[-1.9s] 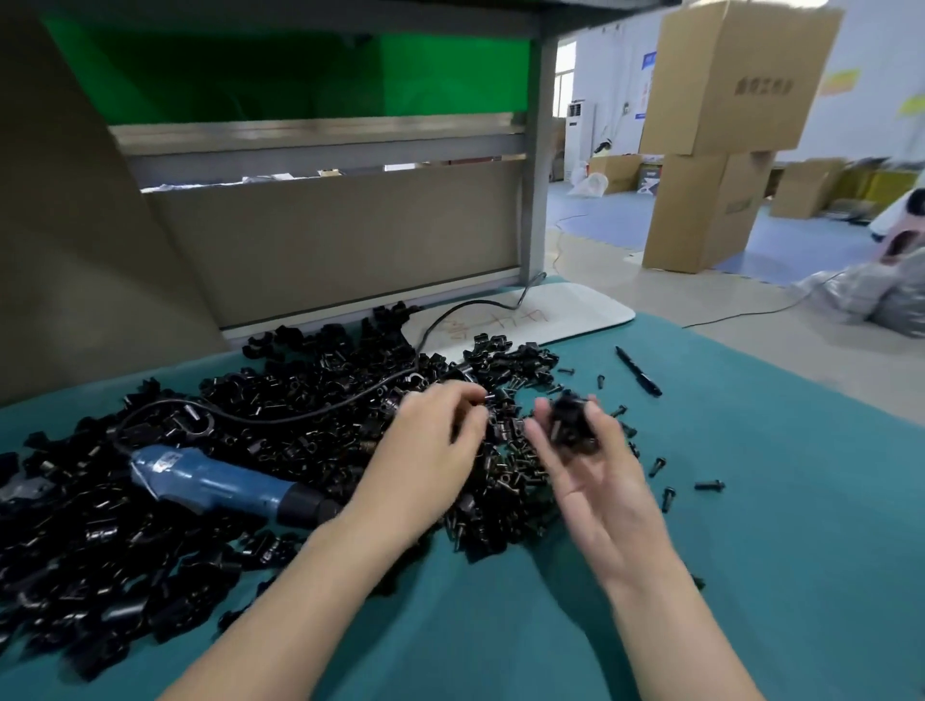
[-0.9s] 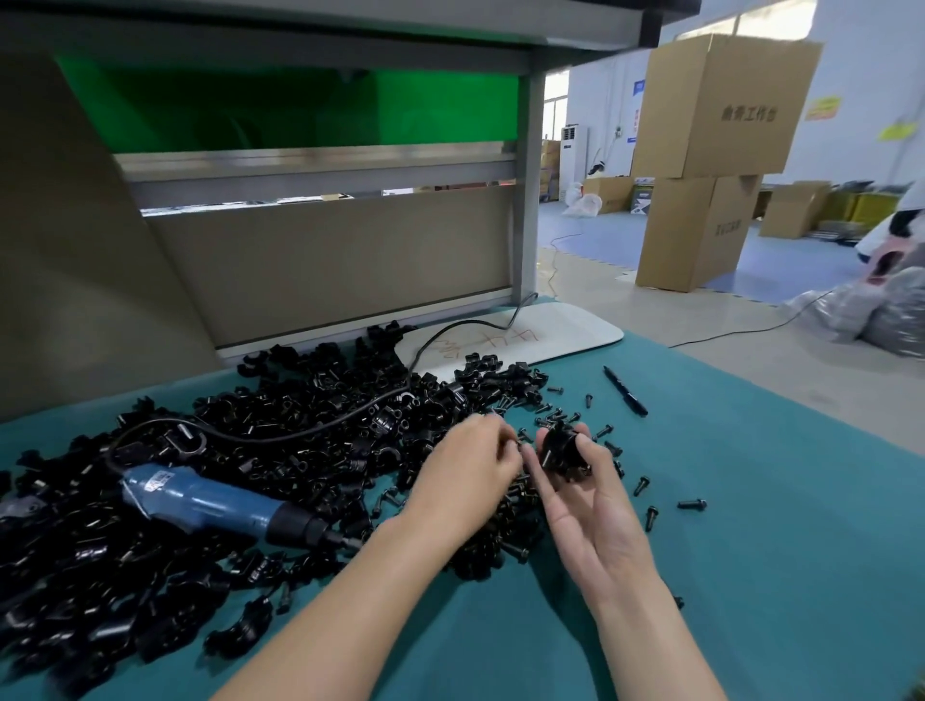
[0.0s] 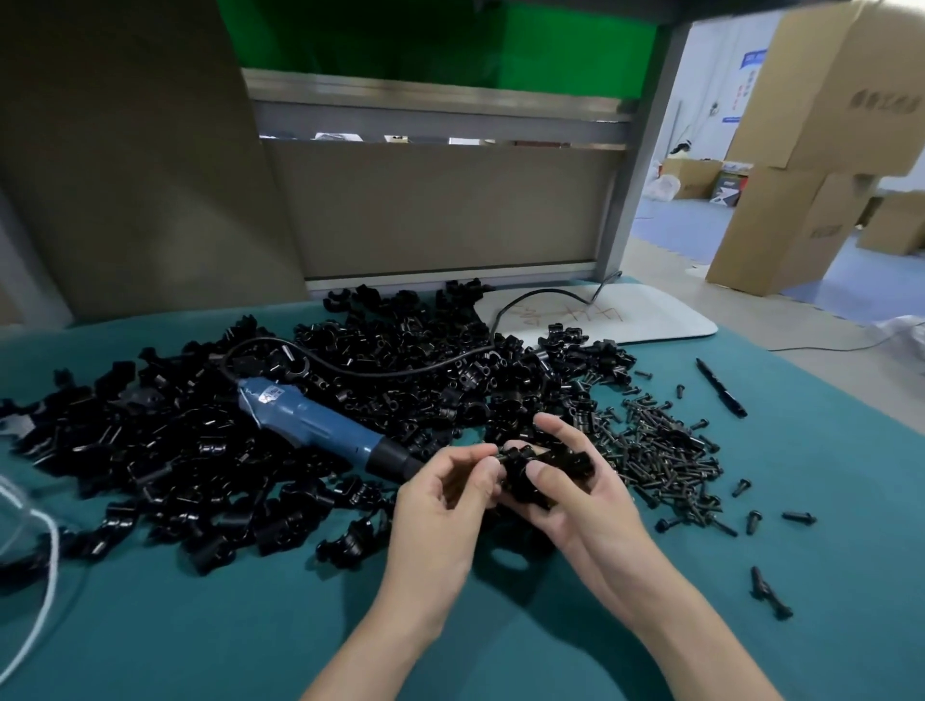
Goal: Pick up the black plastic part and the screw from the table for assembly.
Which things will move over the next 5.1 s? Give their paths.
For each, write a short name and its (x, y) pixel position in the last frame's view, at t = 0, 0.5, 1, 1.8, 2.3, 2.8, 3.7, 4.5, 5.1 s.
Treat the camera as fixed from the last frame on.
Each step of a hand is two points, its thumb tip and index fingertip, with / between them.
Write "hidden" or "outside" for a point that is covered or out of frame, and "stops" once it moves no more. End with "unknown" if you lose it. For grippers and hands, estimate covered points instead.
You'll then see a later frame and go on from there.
black plastic clamp: (541, 473) (539, 477) (535, 480) (550, 475) (548, 477) (549, 478) (552, 474) (682, 436) (545, 466)
left hand: (489, 464)/(498, 452) (493, 462)/(504, 460) (490, 462)/(499, 460) (504, 466)/(511, 464) (509, 471)/(507, 463) (508, 473)/(508, 485) (513, 475)/(509, 464) (626, 475)/(627, 473) (518, 492)/(519, 486)
right hand: (524, 467)/(529, 420) (531, 465)/(529, 412) (524, 472)/(518, 428) (539, 473)/(531, 424) (536, 472)/(528, 425) (535, 475)/(527, 428) (534, 471)/(532, 427) (699, 427)/(682, 411) (549, 454)/(538, 424)

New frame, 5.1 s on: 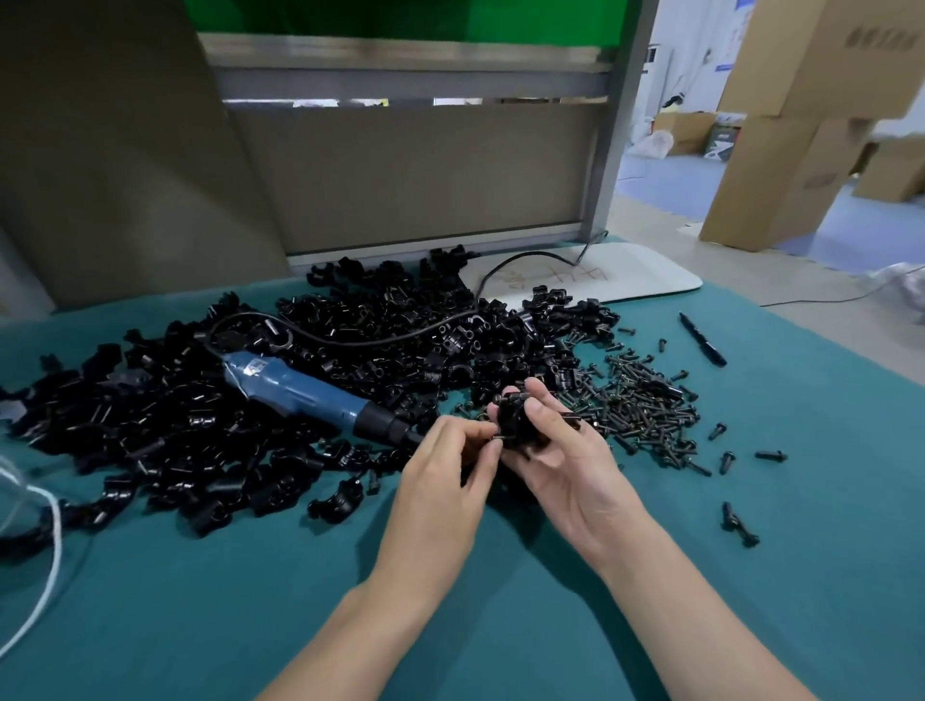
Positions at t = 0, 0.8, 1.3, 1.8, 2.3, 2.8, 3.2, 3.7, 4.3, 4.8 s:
black plastic clamp: (523, 419) (523, 424) (522, 424) (506, 412) (507, 413) (507, 413) (508, 416) (511, 420) (541, 410) (555, 417)
left hand: (497, 444)/(497, 437) (499, 439)/(495, 452) (500, 442)/(495, 448) (473, 419)/(477, 435) (479, 431)/(480, 428) (477, 431)/(479, 426) (476, 428)/(480, 433) (481, 432)/(485, 435) (320, 395)/(271, 419) (341, 375)/(315, 413)
right hand: (525, 406)/(516, 380) (516, 413)/(514, 385) (514, 412)/(513, 389) (503, 425)/(495, 387) (505, 429)/(497, 386) (504, 431)/(497, 388) (505, 436)/(498, 391) (509, 424)/(507, 396) (535, 399)/(527, 378) (556, 397)/(527, 398)

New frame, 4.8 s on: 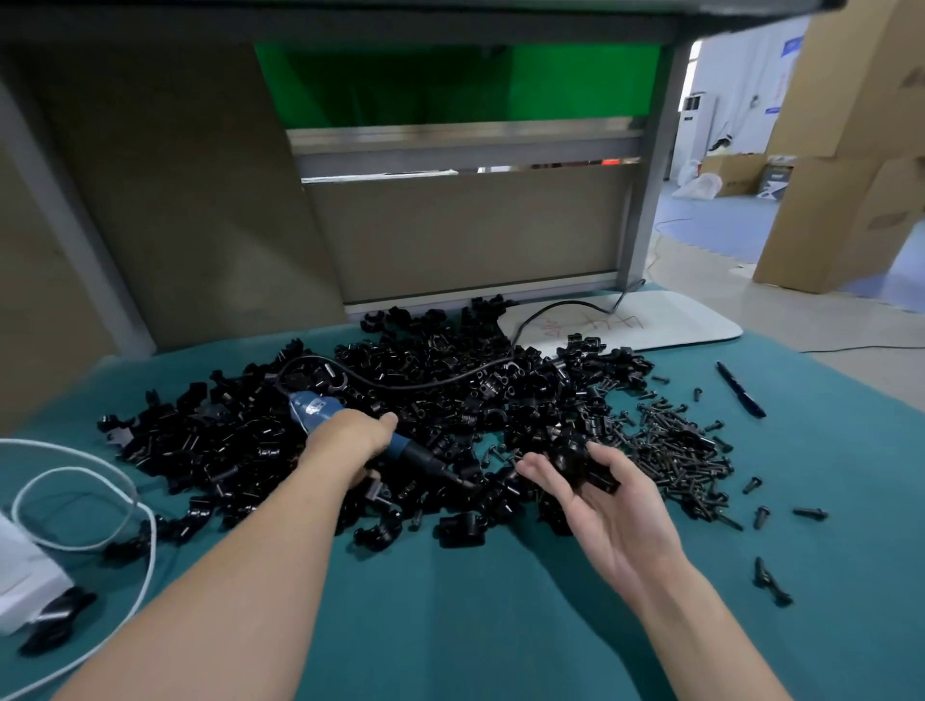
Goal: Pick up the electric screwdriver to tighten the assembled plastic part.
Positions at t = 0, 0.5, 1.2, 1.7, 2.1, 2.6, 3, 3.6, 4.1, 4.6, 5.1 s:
black plastic clamp: (581, 463) (574, 460) (548, 489) (544, 498) (537, 508) (540, 510) (541, 511) (529, 516) (558, 482) (543, 505) (533, 512)
blue electric screwdriver: (364, 434) (397, 357) (394, 375) (395, 395) (393, 394) (395, 397) (396, 397) (391, 407) (324, 394) (365, 376) (382, 383)
left hand: (387, 415)/(363, 449) (408, 341)/(407, 339) (410, 333)/(408, 347) (412, 356)/(409, 371) (414, 359)/(406, 372) (418, 361)/(409, 372) (423, 364)/(413, 372) (415, 380)/(406, 388) (346, 361)/(342, 373) (389, 345)/(381, 358) (409, 351)/(402, 366)
right hand: (580, 443)/(555, 443) (548, 461)/(553, 420) (515, 492)/(525, 482) (514, 504)/(522, 491) (504, 514)/(516, 505) (505, 516)/(519, 509) (509, 516)/(520, 511) (513, 521)/(517, 499) (515, 479)/(534, 473) (527, 444)/(488, 472) (510, 455)/(484, 486)

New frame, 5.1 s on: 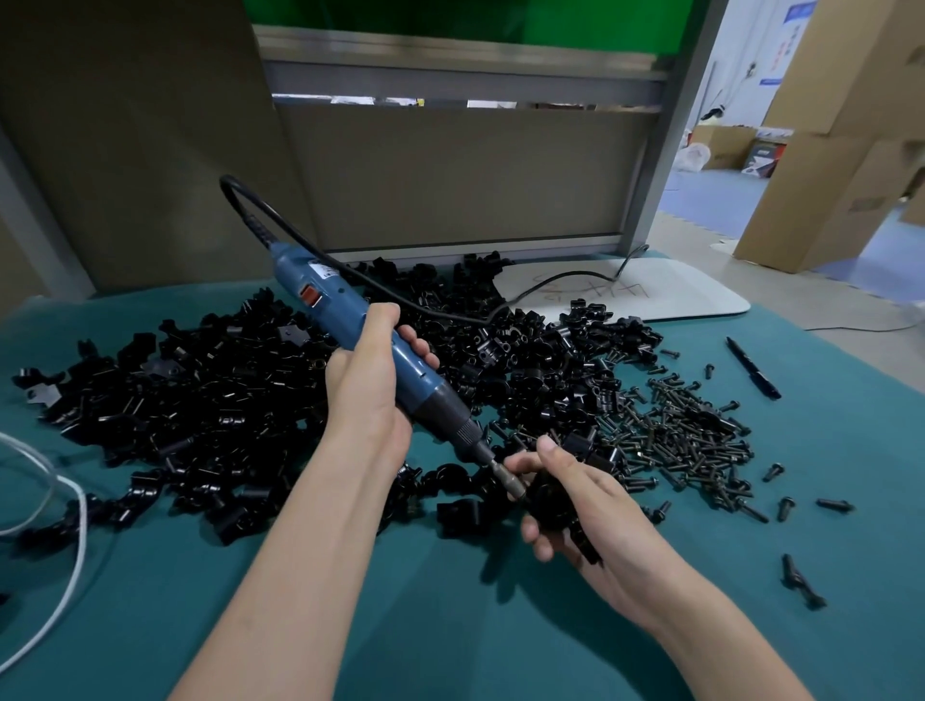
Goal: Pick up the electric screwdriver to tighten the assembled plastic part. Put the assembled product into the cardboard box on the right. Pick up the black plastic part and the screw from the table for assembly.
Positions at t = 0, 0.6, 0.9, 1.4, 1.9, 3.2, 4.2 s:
black plastic clamp: (556, 507) (561, 508) (561, 509) (563, 508) (572, 500) outside hidden
blue electric screwdriver: (377, 347) (386, 345) (388, 348) (392, 345) (354, 366) (351, 411) (351, 411)
left hand: (408, 308)/(399, 327) (416, 304)/(407, 323) (420, 310)/(412, 328) (431, 314)/(430, 332) (366, 321)/(364, 339) outside (468, 521)/(432, 455)
right hand: (532, 440)/(495, 474) (535, 438)/(506, 475) (536, 444)/(512, 479) (540, 444)/(528, 482) (561, 429)/(538, 474) outside (536, 467)/(559, 416)

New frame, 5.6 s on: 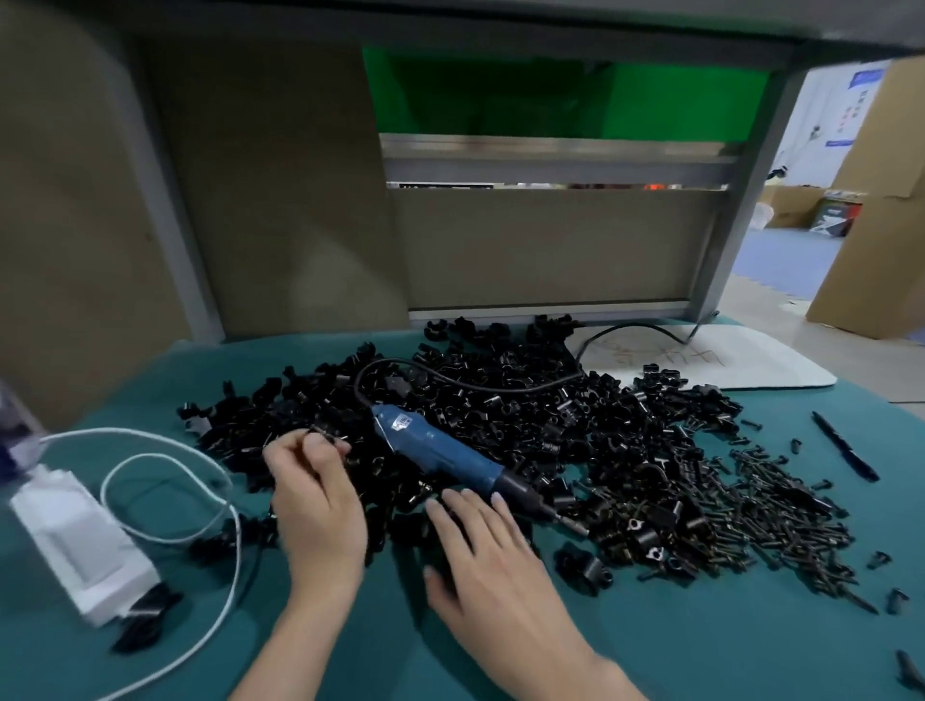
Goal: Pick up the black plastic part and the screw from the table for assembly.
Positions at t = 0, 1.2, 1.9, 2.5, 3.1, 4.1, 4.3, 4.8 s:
left hand: (313, 437)/(321, 440) (291, 451)/(285, 462) (369, 434)/(376, 437) (262, 431)/(281, 440) (257, 438)/(270, 448) (326, 442)/(336, 457) (315, 437)/(328, 450) (333, 442)/(336, 456)
right hand: (427, 581)/(432, 515) (388, 542)/(384, 515) (385, 519)/(384, 479) (418, 510)/(395, 501) (371, 555)/(382, 537) (399, 515)/(392, 486) (403, 509)/(405, 504) (402, 501)/(410, 463)

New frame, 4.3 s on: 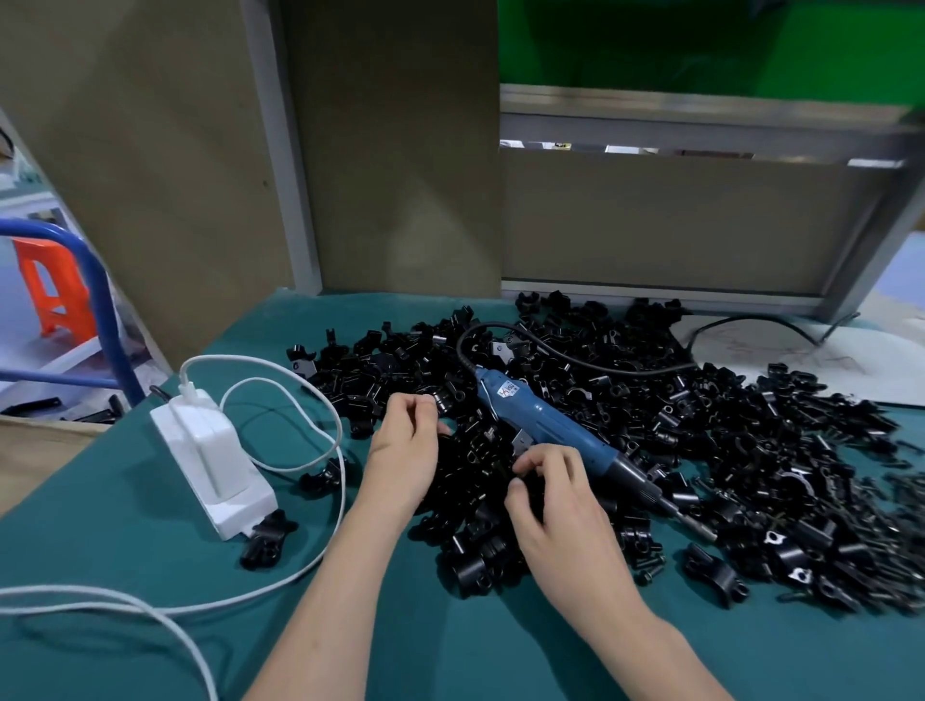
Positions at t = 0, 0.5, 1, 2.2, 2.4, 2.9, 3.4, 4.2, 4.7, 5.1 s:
black plastic clamp half: hidden (525, 472) (539, 482) (792, 548) (816, 564) (907, 546) outside (840, 561) (810, 581) (807, 579)
black plastic clamp half: hidden (429, 411) (429, 405) (769, 542) (795, 560) (887, 539) outside (822, 556) (789, 575) (785, 573)
dark metal screw: hidden hidden hidden hidden hidden hidden (804, 576) (756, 523) (771, 542) (773, 544)
left hand: (423, 393)/(433, 408) (440, 401)/(440, 415) (447, 398)/(439, 394) (791, 575)/(773, 525) (812, 595)/(804, 538) (791, 571)/(795, 527) (822, 587)/(819, 557) (737, 517)/(768, 505) (756, 544)/(782, 533) (760, 540)/(779, 535)
right hand: (514, 478)/(517, 474) (512, 470)/(518, 432) (509, 477)/(517, 439) (813, 547)/(778, 502) (850, 550)/(778, 503) outside/(854, 504) outside (851, 546)/(808, 514) (800, 566)/(778, 527) (785, 561)/(769, 529)

